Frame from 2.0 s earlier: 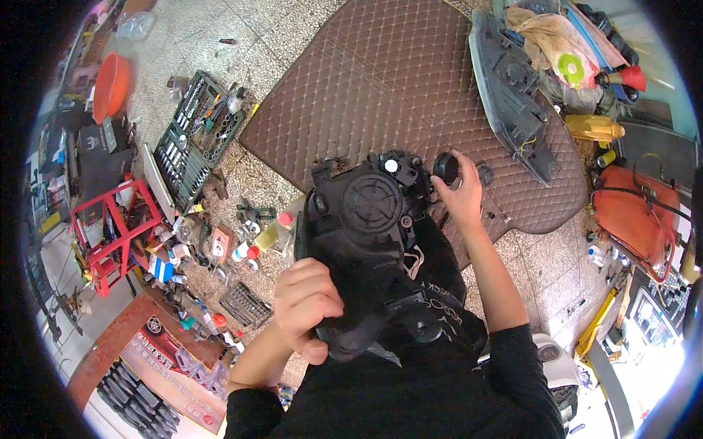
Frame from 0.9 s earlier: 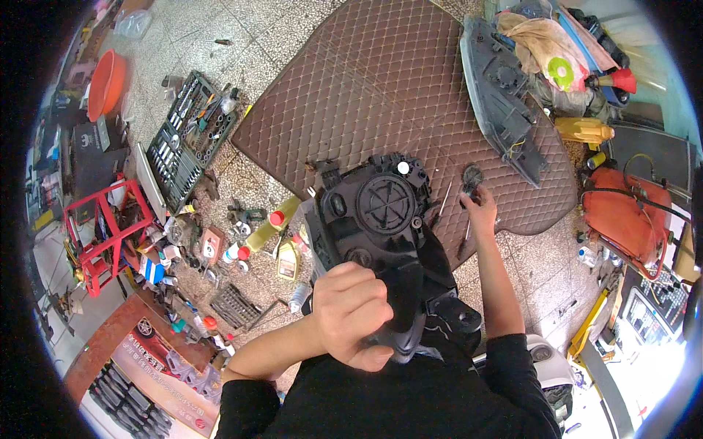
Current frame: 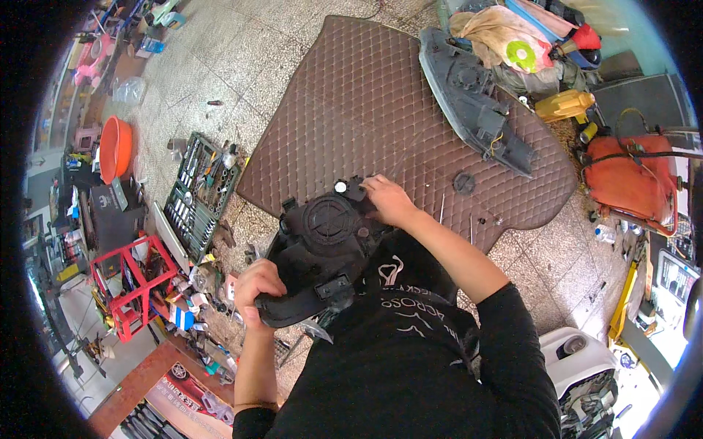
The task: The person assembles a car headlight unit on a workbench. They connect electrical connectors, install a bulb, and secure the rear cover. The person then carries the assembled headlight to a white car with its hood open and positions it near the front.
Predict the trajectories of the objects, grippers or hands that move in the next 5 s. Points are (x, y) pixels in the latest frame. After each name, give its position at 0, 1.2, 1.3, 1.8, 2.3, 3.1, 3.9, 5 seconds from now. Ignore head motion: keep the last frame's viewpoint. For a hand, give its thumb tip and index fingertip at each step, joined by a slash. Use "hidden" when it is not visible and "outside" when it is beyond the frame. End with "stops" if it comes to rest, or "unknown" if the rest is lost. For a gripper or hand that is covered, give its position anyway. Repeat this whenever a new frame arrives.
black headlight assembly with plastic film: (324, 247) (330, 253) (331, 253) (335, 253) (346, 255) (324, 237) (325, 238) (333, 246)
left hand: (247, 312)/(277, 295) (274, 326)/(297, 304) (279, 326)/(301, 305) (283, 323)/(304, 303) (300, 329)/(318, 302) (239, 297)/(269, 283) (243, 302)/(274, 286) (269, 310)/(292, 294)
right hand: (372, 213)/(362, 186) (378, 214)/(366, 203) (375, 214)/(365, 201) (378, 216)/(378, 205) (378, 208)/(380, 185) (375, 210)/(366, 195) (366, 210)/(365, 195) (373, 211)/(373, 195)

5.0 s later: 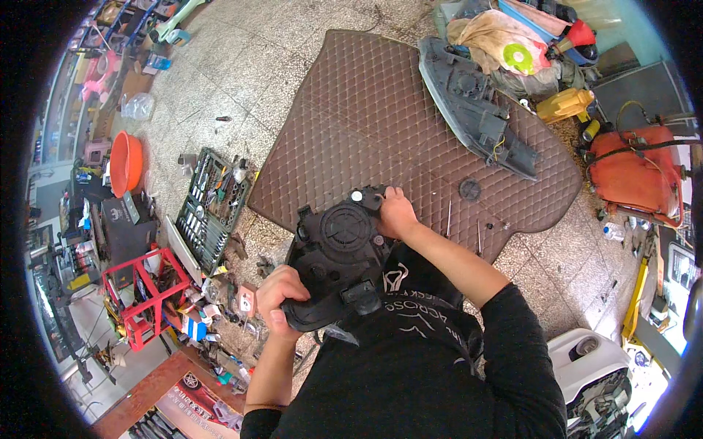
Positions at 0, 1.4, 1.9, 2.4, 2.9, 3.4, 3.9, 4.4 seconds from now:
black headlight assembly with plastic film: (341, 255) (326, 242) (339, 233) (319, 227) (326, 234) (369, 261) (380, 275) (394, 339)
left hand: (278, 313)/(301, 299) (233, 289)/(265, 283) (238, 274)/(271, 270) (237, 238)/(268, 240) (253, 228)/(276, 220) (294, 230)/(301, 199) (325, 257)/(306, 213) (353, 346)/(358, 324)
right hand: (380, 220)/(380, 204) (368, 221)/(372, 196) (456, 239)/(464, 241) (457, 266)/(462, 265) (489, 324)/(494, 325) (489, 300)/(492, 297) (411, 349)/(448, 325) (411, 401)/(444, 380)

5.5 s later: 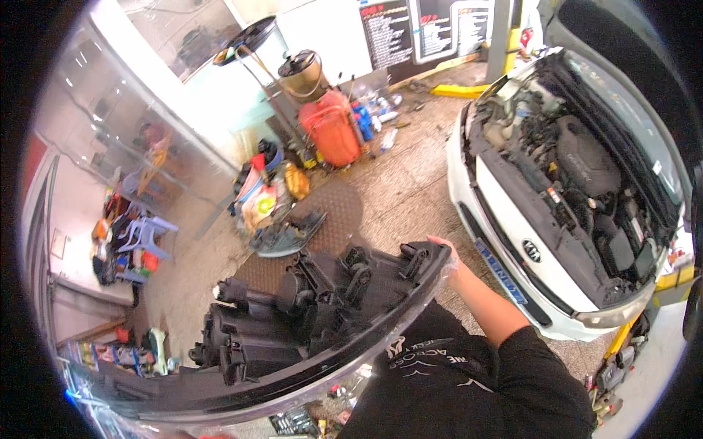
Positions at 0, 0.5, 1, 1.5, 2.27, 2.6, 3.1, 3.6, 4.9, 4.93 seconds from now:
black headlight assembly with plastic film: (308, 324) (359, 290) (379, 193) (414, 121) (448, 92) (453, 100) (455, 121) (457, 112) (456, 118) (458, 119)
left hand: (106, 393)/(111, 376) (167, 315)/(174, 296) (185, 211)/(200, 202) (254, 78)/(268, 81) (410, 31)/(417, 37) (449, 44)/(451, 47) (478, 70)/(479, 73) (486, 82)/(487, 86) (489, 74)/(491, 79) (489, 73)/(492, 79)
right hand: (431, 238)/(411, 248) (524, 236)/(516, 239) (509, 181)/(503, 182) (532, 166)/(525, 164) (526, 228)/(521, 218) (487, 247)/(486, 239) (437, 261)/(436, 257) (417, 206)/(423, 204) (405, 228)/(408, 227) (405, 227)/(408, 226)

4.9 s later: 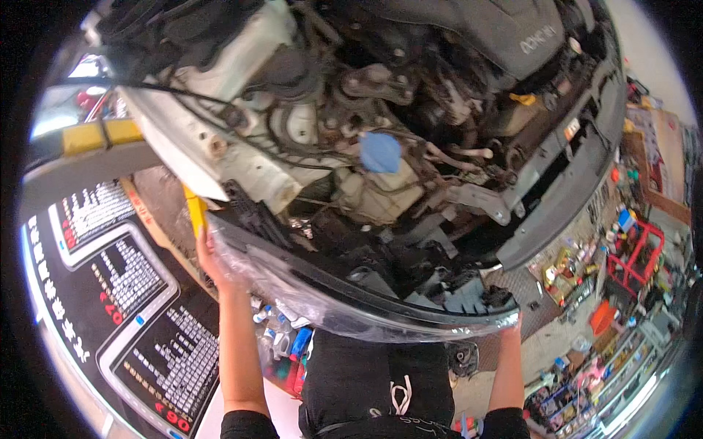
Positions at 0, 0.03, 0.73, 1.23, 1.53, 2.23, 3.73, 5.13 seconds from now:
black headlight assembly with plastic film: (357, 288) (358, 286) (354, 280) (361, 287) (362, 283) (347, 306) (354, 286) (361, 265)
left hand: (199, 232)/(211, 219) (198, 231)/(210, 217) (202, 231)/(208, 220) (226, 234)/(229, 222) (201, 238)/(207, 223) (147, 304)/(147, 285) (181, 284)/(187, 261) (218, 214)/(225, 200)
right hand: (519, 306)/(506, 296) (518, 307)/(506, 297) (508, 292)/(498, 287) (508, 290)/(496, 285) (499, 290)/(487, 283) (481, 270)/(470, 265) (499, 275)/(492, 272) (512, 286)/(502, 279)

